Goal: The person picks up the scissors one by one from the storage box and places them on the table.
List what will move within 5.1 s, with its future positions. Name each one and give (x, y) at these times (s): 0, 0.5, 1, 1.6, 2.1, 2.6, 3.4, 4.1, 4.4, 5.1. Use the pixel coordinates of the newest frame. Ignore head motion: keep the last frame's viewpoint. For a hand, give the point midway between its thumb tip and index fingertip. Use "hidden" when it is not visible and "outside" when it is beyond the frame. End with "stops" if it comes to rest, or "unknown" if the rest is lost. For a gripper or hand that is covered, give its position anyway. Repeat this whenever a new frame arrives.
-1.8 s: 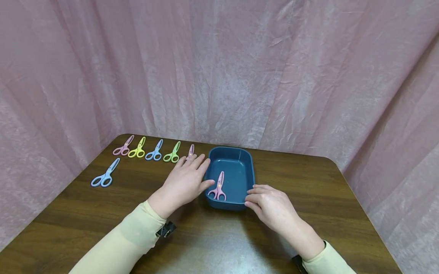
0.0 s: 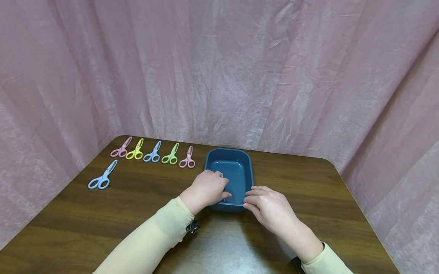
pink craft scissors: (222, 199) (218, 175) (221, 180) (226, 179) (226, 178) (226, 178) (226, 176) (226, 168) (224, 166) (213, 166)
left hand: (226, 190) (226, 193) (224, 195) (223, 192) (220, 192) (224, 192) (223, 189) (224, 182) (221, 179) (210, 179)

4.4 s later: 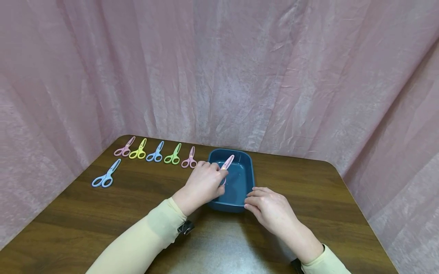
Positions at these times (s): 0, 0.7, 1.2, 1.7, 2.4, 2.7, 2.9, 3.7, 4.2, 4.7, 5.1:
pink craft scissors: (226, 166) (214, 165) (207, 165) (199, 166) (189, 175) (188, 179) (187, 180) (185, 182) stops
left hand: (222, 180) (212, 179) (203, 179) (194, 181) (185, 188) (185, 192) (183, 193) (181, 194) (181, 195) (185, 196) (183, 201)

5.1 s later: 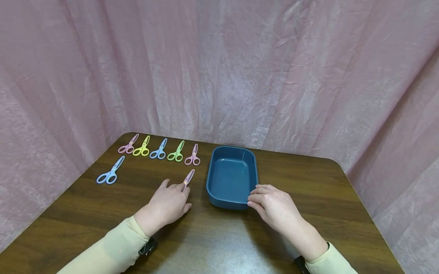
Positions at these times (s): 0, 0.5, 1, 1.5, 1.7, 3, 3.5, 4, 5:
pink craft scissors: (187, 180) (184, 180) (176, 178) (165, 175) (159, 174) (137, 167) (134, 167) stops
left hand: (187, 198) (183, 198) (176, 196) (166, 193) (161, 191) (141, 184) (140, 182) stops

